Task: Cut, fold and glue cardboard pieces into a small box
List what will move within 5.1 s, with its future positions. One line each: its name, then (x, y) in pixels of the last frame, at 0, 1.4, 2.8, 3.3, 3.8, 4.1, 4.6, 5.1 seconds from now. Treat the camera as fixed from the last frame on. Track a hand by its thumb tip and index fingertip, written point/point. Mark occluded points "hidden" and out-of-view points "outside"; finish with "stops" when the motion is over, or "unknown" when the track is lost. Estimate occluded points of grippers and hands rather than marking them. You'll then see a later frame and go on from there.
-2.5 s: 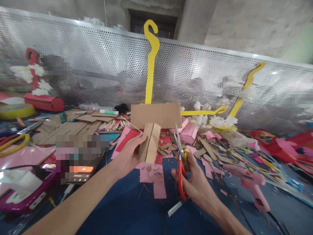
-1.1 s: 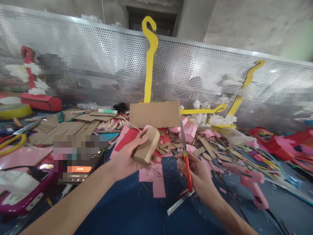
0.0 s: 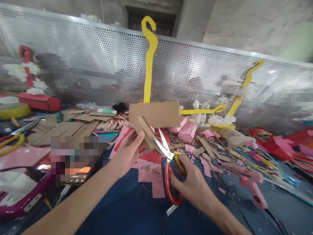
small brown cardboard box: (144, 135) (148, 134) (151, 138) (153, 141) (152, 139) (152, 139) (155, 143) (156, 145)
left hand: (145, 132)/(147, 131) (149, 138)/(150, 129) (153, 143)/(152, 133) (155, 149)/(155, 133) (154, 146)/(153, 133) (153, 145)/(153, 132) (157, 151)/(157, 135) (157, 154)/(158, 137)
right hand: (171, 173)/(175, 170) (173, 170)/(175, 167) (170, 174)/(174, 159) (171, 176)/(177, 174) (172, 176)/(179, 176) (171, 175)/(177, 175) (167, 177)/(174, 166) (172, 175)/(177, 174)

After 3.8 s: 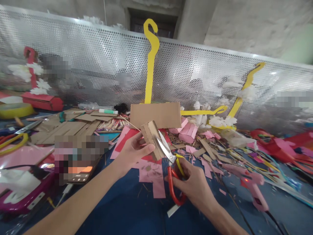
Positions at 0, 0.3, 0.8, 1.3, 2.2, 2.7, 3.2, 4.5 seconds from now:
small brown cardboard box: (153, 140) (153, 140) (156, 143) (157, 145) stops
left hand: (155, 147)/(155, 134) (154, 146)/(154, 133) (158, 151)/(158, 136) (158, 154)/(159, 137) (159, 156)/(158, 137) (160, 160)/(160, 138) (160, 158)/(160, 141) (158, 156)/(159, 139)
right hand: (173, 177)/(180, 176) (172, 175)/(178, 175) (168, 178)/(174, 167) (172, 175)/(178, 175) (169, 176)/(174, 164) (174, 172)/(175, 173) (173, 170)/(175, 164) (171, 175)/(175, 173)

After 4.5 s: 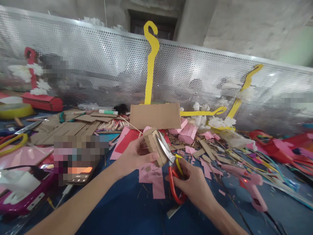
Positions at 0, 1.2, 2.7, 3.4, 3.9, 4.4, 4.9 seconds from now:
left hand: (158, 157)/(158, 139) (159, 162)/(160, 140) (160, 165)/(162, 149) (159, 161)/(161, 146) (159, 160)/(161, 143) (160, 163)/(162, 143) (160, 164)/(162, 146)
right hand: (171, 176)/(175, 174) (173, 174)/(176, 176) (172, 174)/(175, 177) (173, 169)/(175, 170) (172, 171)/(176, 160) (171, 174)/(173, 169) (170, 172)/(172, 171)

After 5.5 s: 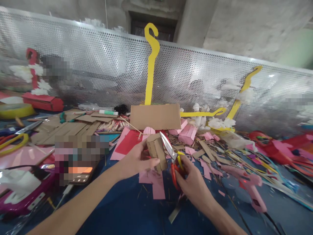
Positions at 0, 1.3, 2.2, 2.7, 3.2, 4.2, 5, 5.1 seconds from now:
left hand: (160, 161)/(161, 141) (161, 163)/(163, 148) (159, 160)/(162, 143) stops
right hand: (173, 171)/(173, 163) (169, 175)/(172, 175) (172, 170)/(175, 167) (169, 178)/(171, 167) (171, 173)/(171, 171) (170, 175)/(171, 166) (171, 173)/(171, 171) (171, 173)/(171, 172)

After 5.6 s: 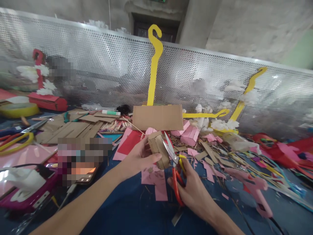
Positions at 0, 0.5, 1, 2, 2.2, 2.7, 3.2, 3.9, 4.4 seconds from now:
scissors with red and yellow handles: (176, 163) (172, 164) (171, 166) (171, 166) (171, 164) (172, 163) (171, 164) (169, 165) (179, 161)
left hand: (162, 156)/(163, 138) (161, 158)/(163, 139) (160, 158)/(162, 140) (161, 159)/(162, 139) (161, 158)/(162, 138) (160, 157)/(161, 137) (161, 156)/(161, 137) (157, 154)/(157, 140) (158, 151)/(159, 138)
right hand: (172, 177)/(174, 165) (171, 175)/(173, 173) (170, 177)/(171, 174) (172, 176)/(171, 167) (172, 175)/(171, 169) (173, 174)/(171, 170) (173, 174)/(171, 170) (172, 175)/(171, 174) (177, 169)/(178, 170)

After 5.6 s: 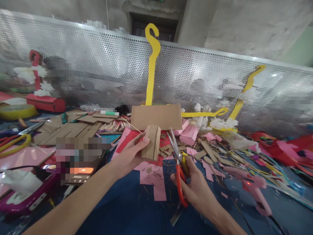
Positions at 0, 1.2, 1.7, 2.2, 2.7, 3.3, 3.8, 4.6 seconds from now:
small brown cardboard box: (151, 143) (149, 139) (149, 139) (152, 143) (152, 143) (147, 136) stops
scissors with red and yellow handles: (179, 162) (170, 166) (173, 164) (171, 166) (172, 166) (176, 164) stops
left hand: (150, 140)/(153, 133) (152, 146)/(151, 136) (152, 146)/(151, 136) (157, 156)/(155, 140) (158, 154)/(155, 141) (150, 142)/(149, 135) (149, 143)/(149, 135) (150, 140)/(149, 133)
right hand: (173, 172)/(178, 169) (171, 178)/(173, 176) (172, 175)/(175, 172) (173, 178)/(175, 173) (172, 177)/(176, 178) (171, 177)/(175, 168) (174, 178)/(177, 172) (174, 174)/(181, 177)

